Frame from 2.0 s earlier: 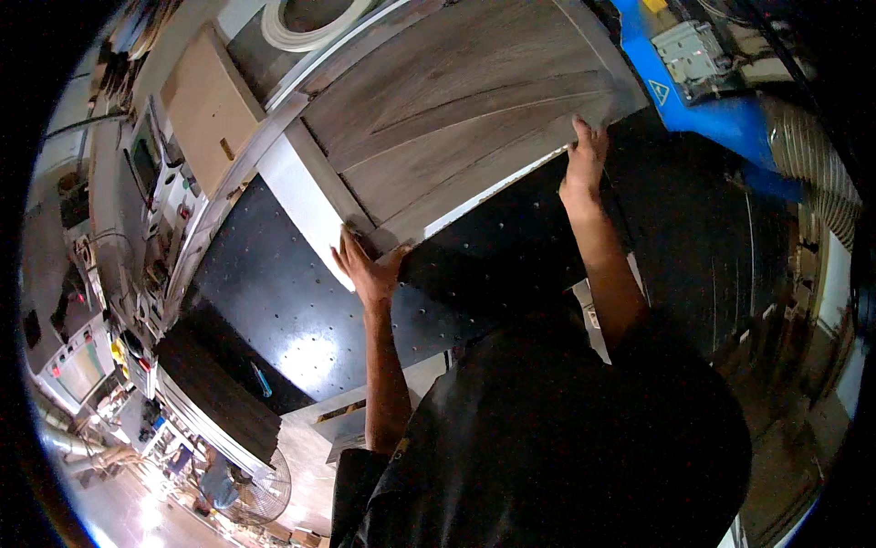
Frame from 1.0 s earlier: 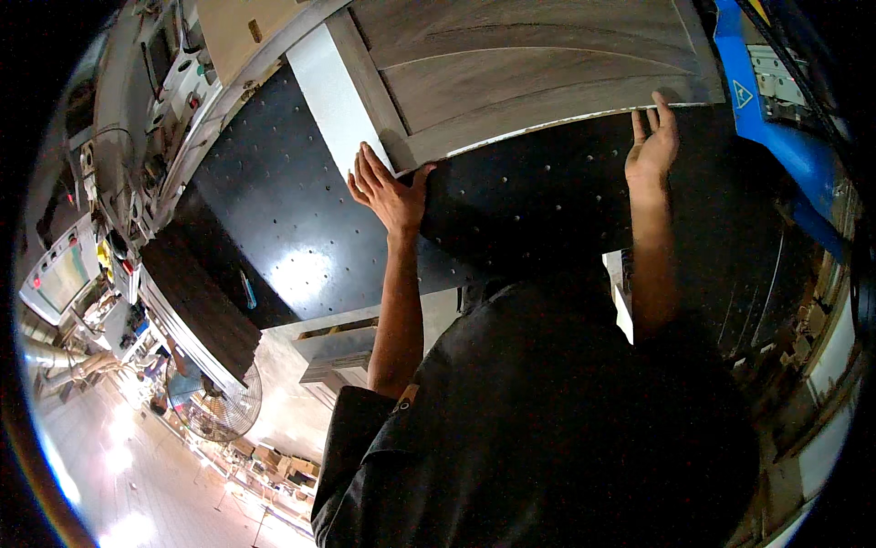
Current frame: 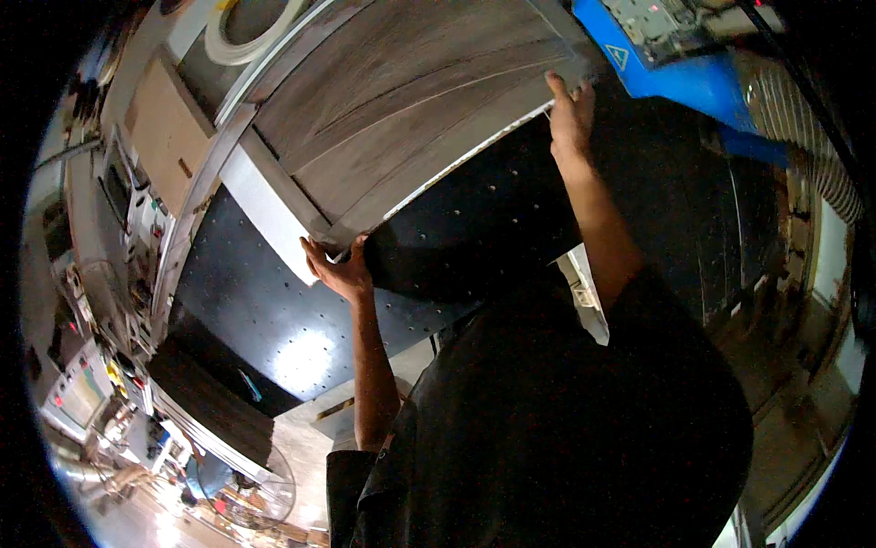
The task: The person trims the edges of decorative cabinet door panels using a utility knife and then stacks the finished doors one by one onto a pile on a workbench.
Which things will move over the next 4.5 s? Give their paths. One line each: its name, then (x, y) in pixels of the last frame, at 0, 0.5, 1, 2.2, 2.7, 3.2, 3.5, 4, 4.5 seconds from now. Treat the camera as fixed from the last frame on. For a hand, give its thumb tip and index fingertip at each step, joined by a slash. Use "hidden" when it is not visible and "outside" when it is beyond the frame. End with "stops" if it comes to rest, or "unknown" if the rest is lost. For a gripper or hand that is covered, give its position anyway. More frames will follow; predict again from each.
grey wood-grain cabinet door: (411, 110) (416, 103) (422, 98) (364, 135) (416, 99) (416, 101) (439, 85) (422, 58) (453, 117)
left hand: (366, 233)/(304, 238) (329, 224)/(302, 223) (360, 227)/(320, 219) (361, 229)/(313, 225) (372, 232)/(322, 225) (361, 233)/(315, 228) (358, 219)/(312, 210) (321, 207)/(288, 205) (403, 283)/(389, 272)
right hand: (546, 83)/(577, 70) (536, 103)/(568, 87) (539, 89)/(568, 83) unknown

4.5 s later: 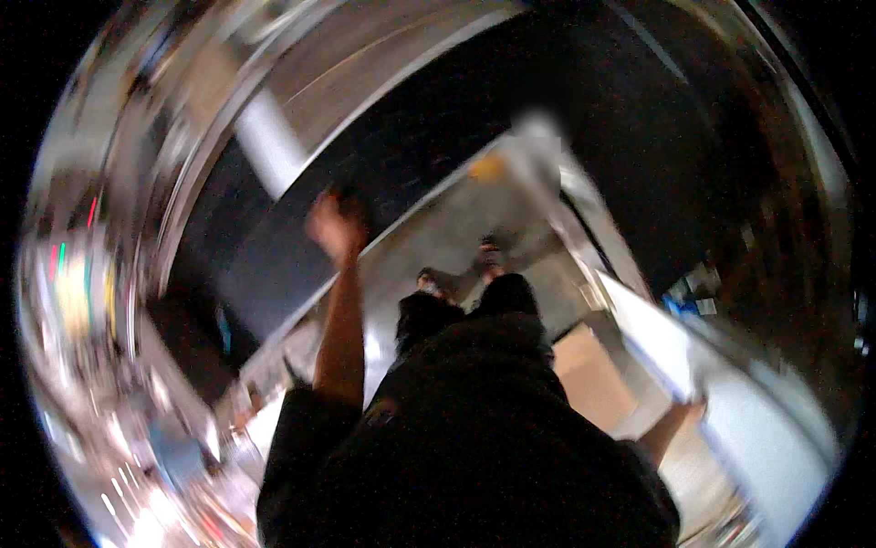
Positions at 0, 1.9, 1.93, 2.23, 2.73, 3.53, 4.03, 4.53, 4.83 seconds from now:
blue utility knife: (223, 326) (294, 472) (292, 470) (253, 456) (236, 447) (244, 438) (247, 453) stops
left hand: (349, 206)/(338, 197) (300, 459)/(305, 458) (298, 458)/(303, 457) (262, 445)/(265, 445) (245, 433)/(242, 435) (253, 426)/(246, 427) (242, 442)/(246, 435) (235, 442)/(236, 439) (234, 443)/(235, 441)
right hand: (678, 349)/(687, 349) (229, 434)/(215, 432) (229, 435)/(214, 432) (234, 444)/(213, 434) stops

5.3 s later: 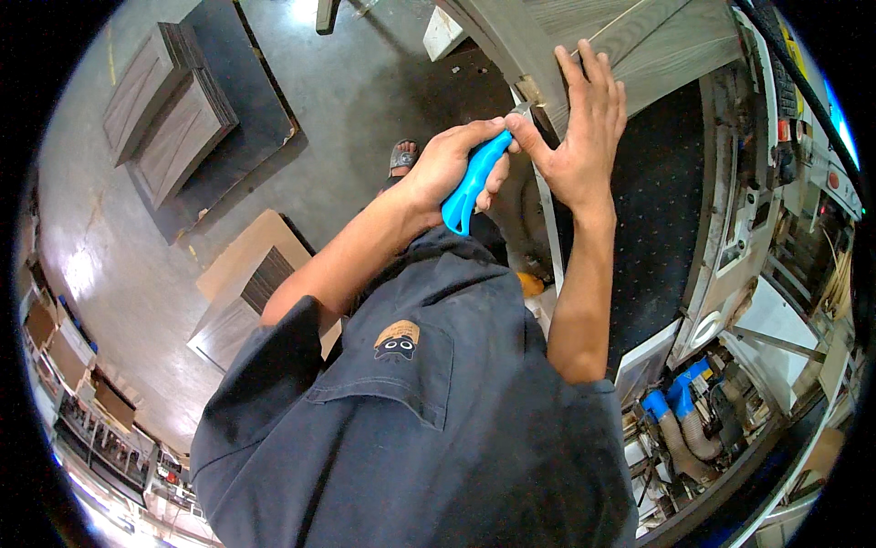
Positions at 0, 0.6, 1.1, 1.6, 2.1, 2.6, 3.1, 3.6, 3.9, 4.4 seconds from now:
blue utility knife: (478, 175) (478, 177) (470, 174) (585, 197) (622, 175) (633, 182) stops
stack of grey cabinet doors: (609, 30) (609, 30) (609, 30) (609, 30) (609, 30) outside outside outside outside outside
left hand: (495, 118)/(513, 151) (499, 118)/(517, 152) (490, 116)/(511, 152) (593, 214)/(592, 183) outside outside (379, 18)/(344, 11) outside/(324, 13) outside/(287, 10) outside/(232, 15)

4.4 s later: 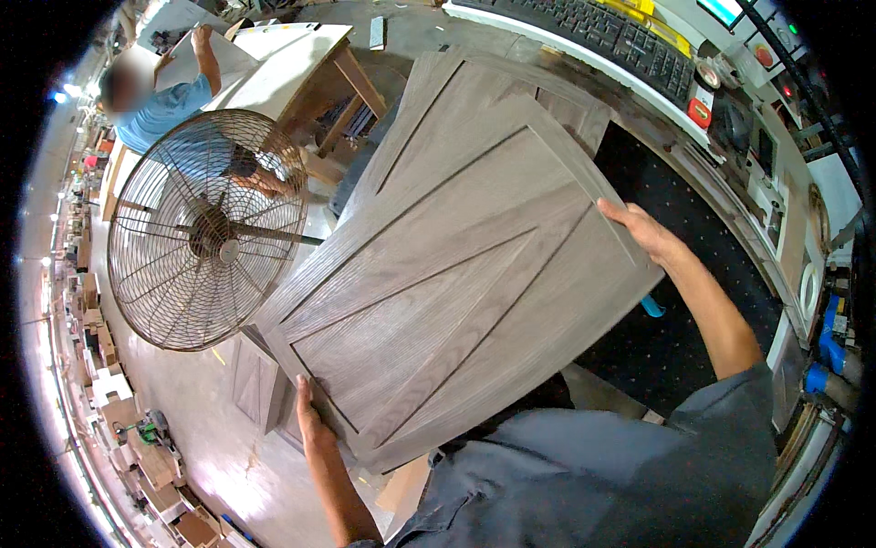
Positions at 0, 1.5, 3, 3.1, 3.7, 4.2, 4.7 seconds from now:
stack of grey cabinet doors: (458, 288) (489, 242) (328, 502) (313, 499) (282, 448) (304, 419) (305, 411)
left hand: (295, 374)/(312, 371) (209, 334)/(211, 300) outside/(336, 537) outside/(329, 545) (284, 513)/(299, 506) (288, 457)/(305, 457) (296, 445)/(305, 447)
right hand: (603, 205)/(607, 217) (669, 245)/(662, 224) (484, 321)/(467, 286) (440, 329)/(427, 301) (304, 365)/(321, 366) (330, 366)/(343, 366) (320, 375)/(336, 367)

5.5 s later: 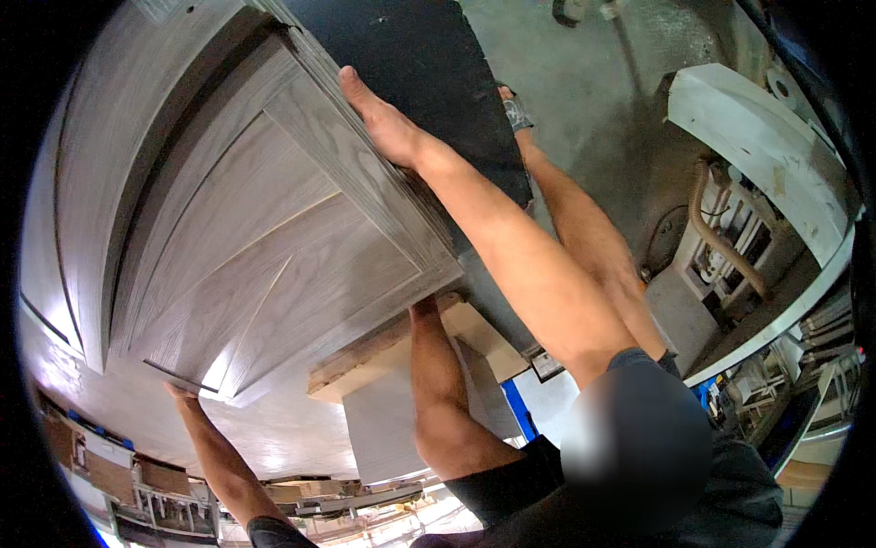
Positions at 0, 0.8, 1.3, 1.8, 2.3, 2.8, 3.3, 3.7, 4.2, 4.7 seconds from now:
stack of grey cabinet doors: (274, 240) (262, 238) (261, 253) (274, 253) (276, 285) (277, 279) (247, 270) stops
left hand: (160, 362)/(174, 345) (151, 378)/(166, 353) (133, 369)/(150, 348) (135, 360)/(146, 341) (196, 396)/(210, 375) (241, 389)/(250, 356) (439, 433)/(454, 427) (480, 430)/(468, 401) (671, 359)/(648, 335) (710, 363)/(711, 351)
right hand: (351, 80)/(348, 85) (337, 76)/(330, 84) (309, 108)/(338, 77) (307, 98)/(320, 69) (442, 144)/(423, 161) (502, 160)/(453, 191) (493, 160)/(493, 150) (681, 179)/(672, 170) (593, 356)/(585, 353) (619, 367)/(618, 360)

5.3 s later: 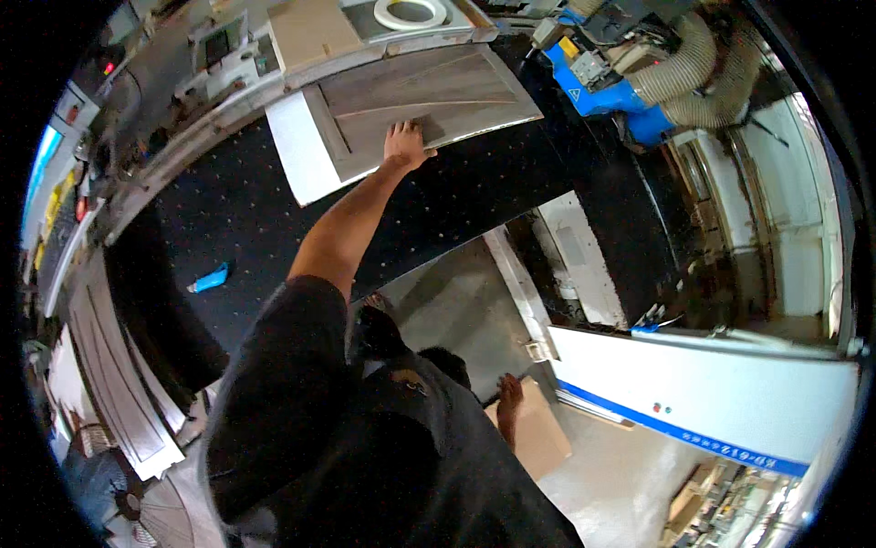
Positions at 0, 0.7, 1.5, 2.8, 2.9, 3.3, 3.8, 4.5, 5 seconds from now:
grey wood-grain cabinet door: (422, 107) (372, 160) (360, 239) (126, 397) (129, 395) hidden hidden hidden hidden
grey wood-grain cabinet door: (467, 521) (467, 521) (467, 521) (467, 521) (467, 521) (467, 521) (467, 521) (454, 496) (497, 480)
left hand: (419, 147)/(414, 135) (331, 238)/(310, 236) (351, 341)/(362, 351) (191, 395)/(165, 377) (183, 395)/(158, 378) (163, 384)/(142, 374) (460, 406)/(454, 392) (505, 486)/(499, 471) (548, 500)/(552, 494)
right hand: (502, 378)/(502, 371) (444, 121)/(451, 102) (454, 235)/(472, 225) (422, 380)/(427, 379) (440, 388)/(445, 388) (455, 465)/(460, 471) (452, 487)/(461, 491) (472, 484)/(480, 488) (550, 538)/(544, 520)

